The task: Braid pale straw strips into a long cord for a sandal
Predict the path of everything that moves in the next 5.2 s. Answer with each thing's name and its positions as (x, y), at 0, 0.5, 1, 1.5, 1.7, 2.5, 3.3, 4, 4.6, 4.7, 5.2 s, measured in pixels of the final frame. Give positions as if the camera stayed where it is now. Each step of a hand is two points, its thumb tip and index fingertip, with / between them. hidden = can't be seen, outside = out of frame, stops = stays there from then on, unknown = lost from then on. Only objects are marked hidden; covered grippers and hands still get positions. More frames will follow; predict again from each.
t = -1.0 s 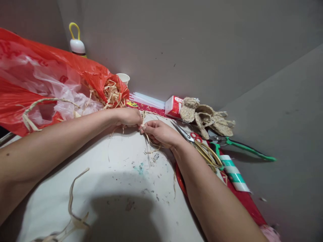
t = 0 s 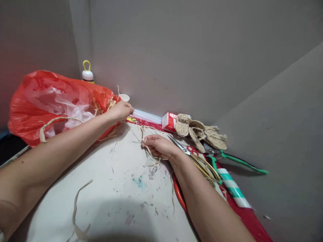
braided straw cord with loose strands: (144, 142) (143, 141) (147, 136) (147, 136) (146, 137) (146, 138) (144, 138) stops
small tangle of straw strips: hidden hidden hidden hidden hidden hidden hidden (111, 110) (114, 146) (121, 153) (121, 153)
left hand: (133, 112)/(131, 114) (148, 104)/(147, 107) (127, 137)/(120, 139) (122, 133)/(122, 135) (122, 130)/(120, 131) (131, 139)/(130, 139) (137, 141)/(138, 143) (112, 104)/(109, 110) (110, 106)/(116, 112) (110, 147)/(115, 158) (110, 177)/(113, 179)
right hand: (142, 143)/(144, 146) (143, 143)/(145, 146) (148, 136)/(153, 137) (147, 137)/(151, 138) (146, 138)/(148, 139) (145, 139)/(147, 141) (145, 140)/(149, 141) (143, 140)/(146, 143) stops

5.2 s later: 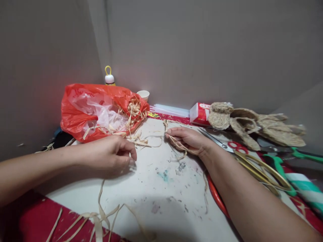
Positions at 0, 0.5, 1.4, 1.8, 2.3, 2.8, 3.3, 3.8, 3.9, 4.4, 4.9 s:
pale straw strip: (129, 210) outside (159, 118) (162, 126) (162, 131) hidden hidden hidden hidden hidden hidden
left hand: (133, 164)/(136, 166) (141, 238)/(139, 239) (164, 116)/(161, 121) (164, 130)/(163, 131) (165, 135)/(162, 134) (165, 133)/(164, 134) (163, 134)/(162, 135) (165, 131)/(163, 133) (165, 131)/(164, 132) (164, 130)/(167, 130) (165, 133)/(164, 134)

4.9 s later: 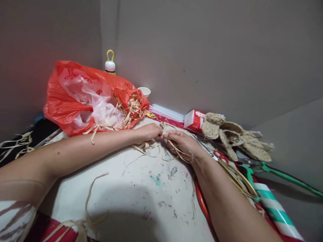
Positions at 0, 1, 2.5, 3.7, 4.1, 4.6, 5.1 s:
left hand: (162, 135)/(162, 137) (163, 136)/(161, 138) (165, 134)/(161, 138) (161, 140)/(163, 143) (161, 145)/(165, 150) (160, 133)/(161, 137) (160, 138)/(161, 143)
right hand: (163, 136)/(165, 140) (165, 136)/(167, 143) (164, 126)/(164, 132) (161, 139)/(168, 143) (159, 137)/(170, 142) (160, 136)/(164, 140) (161, 140)/(165, 145)

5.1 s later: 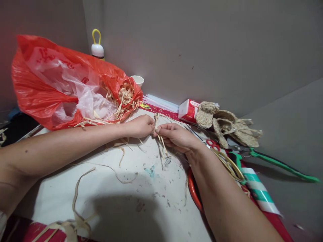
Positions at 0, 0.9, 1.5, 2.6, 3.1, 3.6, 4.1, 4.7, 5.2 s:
left hand: (153, 130)/(154, 135) (155, 130)/(153, 133) (156, 129)/(152, 131) (156, 129)/(154, 131) (152, 132)/(154, 135) (153, 139)/(157, 139) (154, 126)/(156, 126) (157, 132)/(152, 133) (153, 133)/(153, 138)
right hand: (154, 132)/(158, 137) (160, 132)/(161, 138) (145, 141)/(148, 147) (156, 128)/(163, 133) (153, 132)/(157, 136) (152, 129)/(163, 133) (153, 130)/(163, 133) (154, 129)/(165, 134) (153, 134)/(158, 138)

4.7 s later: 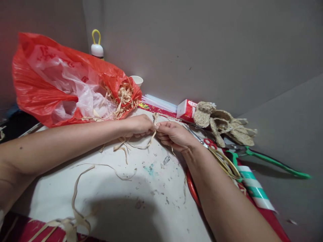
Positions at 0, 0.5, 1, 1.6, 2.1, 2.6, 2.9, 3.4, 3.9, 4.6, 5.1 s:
right hand: (153, 127)/(164, 132) (152, 132)/(157, 136) (151, 134)/(156, 138) (154, 132)/(157, 138) (146, 141)/(146, 149) (170, 113)/(171, 123) (153, 124)/(154, 129) (156, 128)/(165, 133) (153, 133)/(158, 136) (152, 131)/(164, 133) (153, 129)/(156, 133)

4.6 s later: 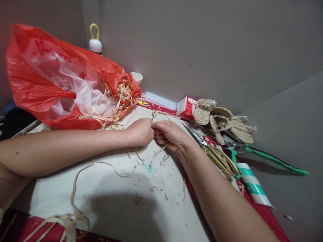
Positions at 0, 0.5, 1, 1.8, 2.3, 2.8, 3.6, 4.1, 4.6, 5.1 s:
right hand: (151, 128)/(163, 131) (152, 127)/(155, 131) (151, 131)/(156, 134) (153, 133)/(155, 138) (151, 135)/(151, 140) unknown

